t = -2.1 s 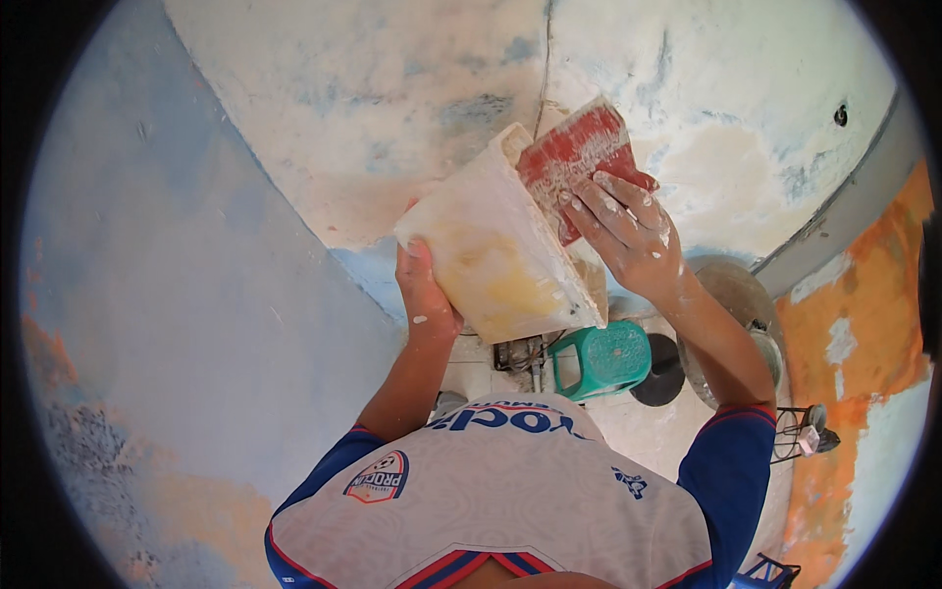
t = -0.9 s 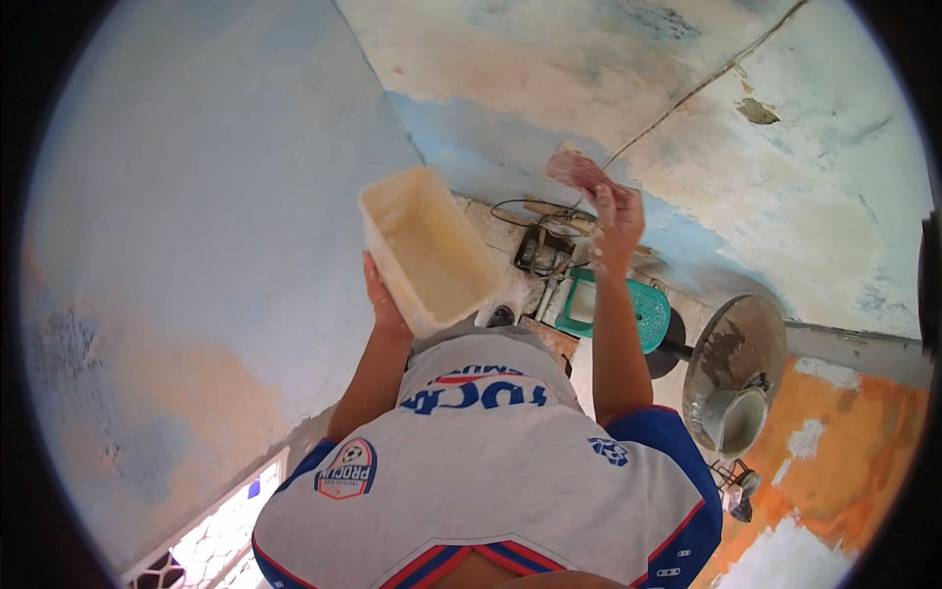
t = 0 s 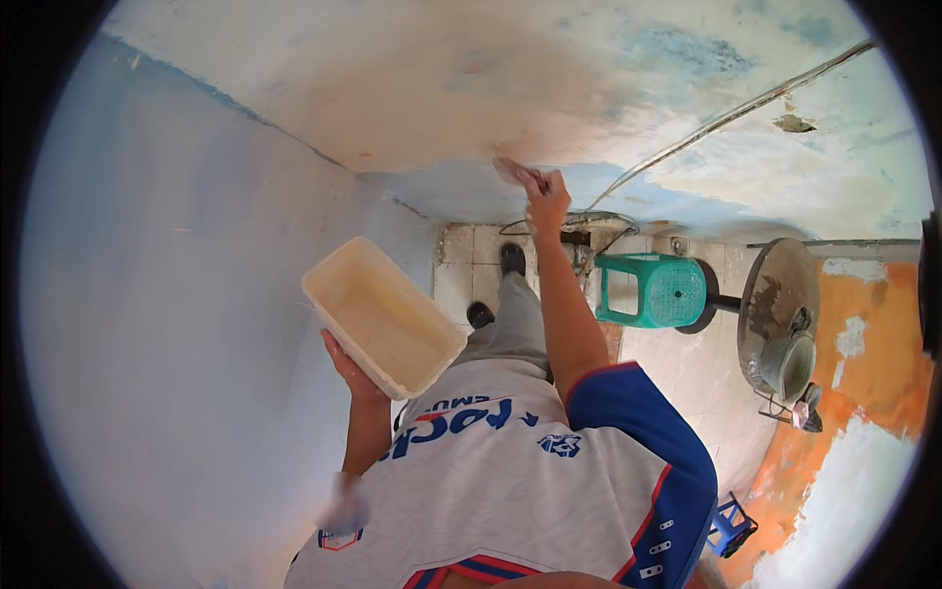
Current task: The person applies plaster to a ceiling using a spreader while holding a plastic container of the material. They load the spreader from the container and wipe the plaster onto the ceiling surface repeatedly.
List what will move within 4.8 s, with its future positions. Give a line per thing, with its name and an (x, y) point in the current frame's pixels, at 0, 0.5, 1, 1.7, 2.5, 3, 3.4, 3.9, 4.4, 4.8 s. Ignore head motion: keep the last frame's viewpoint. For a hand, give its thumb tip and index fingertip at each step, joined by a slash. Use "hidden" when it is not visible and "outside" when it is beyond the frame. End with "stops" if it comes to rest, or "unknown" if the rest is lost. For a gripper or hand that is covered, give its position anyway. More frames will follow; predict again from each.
white rectangular plastic container: (383, 318) (382, 282) (382, 293) (380, 307) (377, 314) (375, 318) (372, 318) (365, 319) (359, 325) (368, 310)
red plaster spreader: (521, 175) (532, 160) (560, 156) (502, 180) (588, 169) (561, 170) (589, 162) (600, 151) (585, 155) (481, 143)
left hand: (324, 332)/(348, 299) (320, 294)/(349, 264) unknown
right hand: (531, 175)/(540, 181) (535, 160)/(538, 167) (569, 155)/(569, 161) (510, 183)/(516, 186) (593, 177)/(599, 184) (569, 176)/(569, 182) (582, 169)/(582, 179) (609, 155)/(611, 163) (587, 161)/(586, 167) (493, 149)/(499, 154)

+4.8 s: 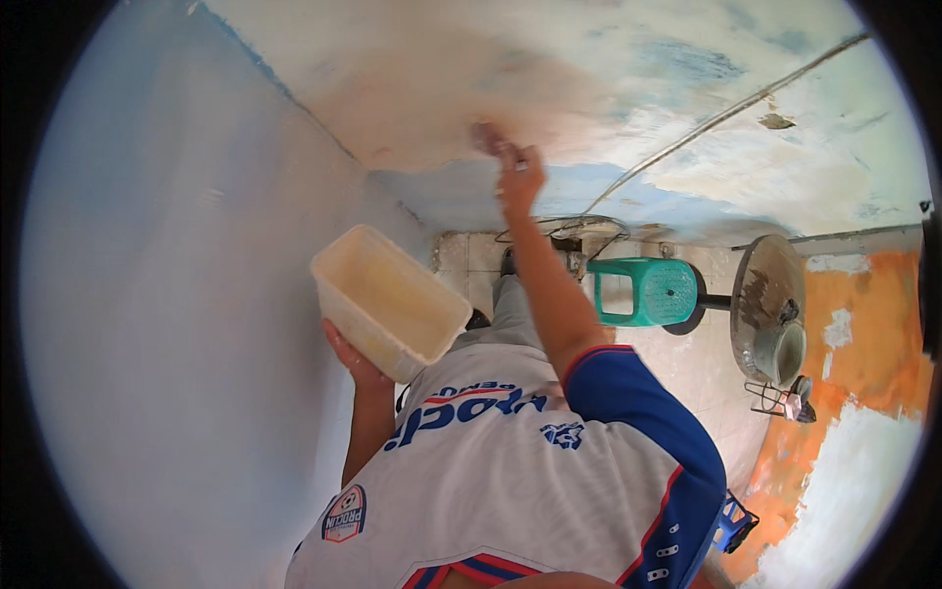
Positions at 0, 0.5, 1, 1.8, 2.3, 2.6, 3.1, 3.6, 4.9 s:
white rectangular plastic container: (387, 302) (383, 330) (398, 323) (400, 325) (403, 319) (399, 323) (410, 315) (396, 317) (407, 294)
red plaster spreader: (495, 143) (452, 175) (535, 190) (554, 161) (539, 170) (542, 188) (551, 191) (618, 174) (603, 288)
left hand: (326, 324)/(349, 292) (321, 356)/(344, 320) (333, 348)/(356, 317) (332, 340)/(356, 312) (336, 335)/(359, 306) (338, 342)/(361, 311) (343, 335)/(367, 305) (338, 341)/(360, 309) (324, 352)/(334, 285)
right hand: (506, 149)/(512, 153) (460, 179)/(467, 183) (537, 199)/(543, 203) (557, 161)/(565, 168) (546, 170)/(559, 181) (544, 192)/(552, 201) (551, 197)/(559, 209) (619, 177)/(617, 187) (648, 289)/(657, 286)

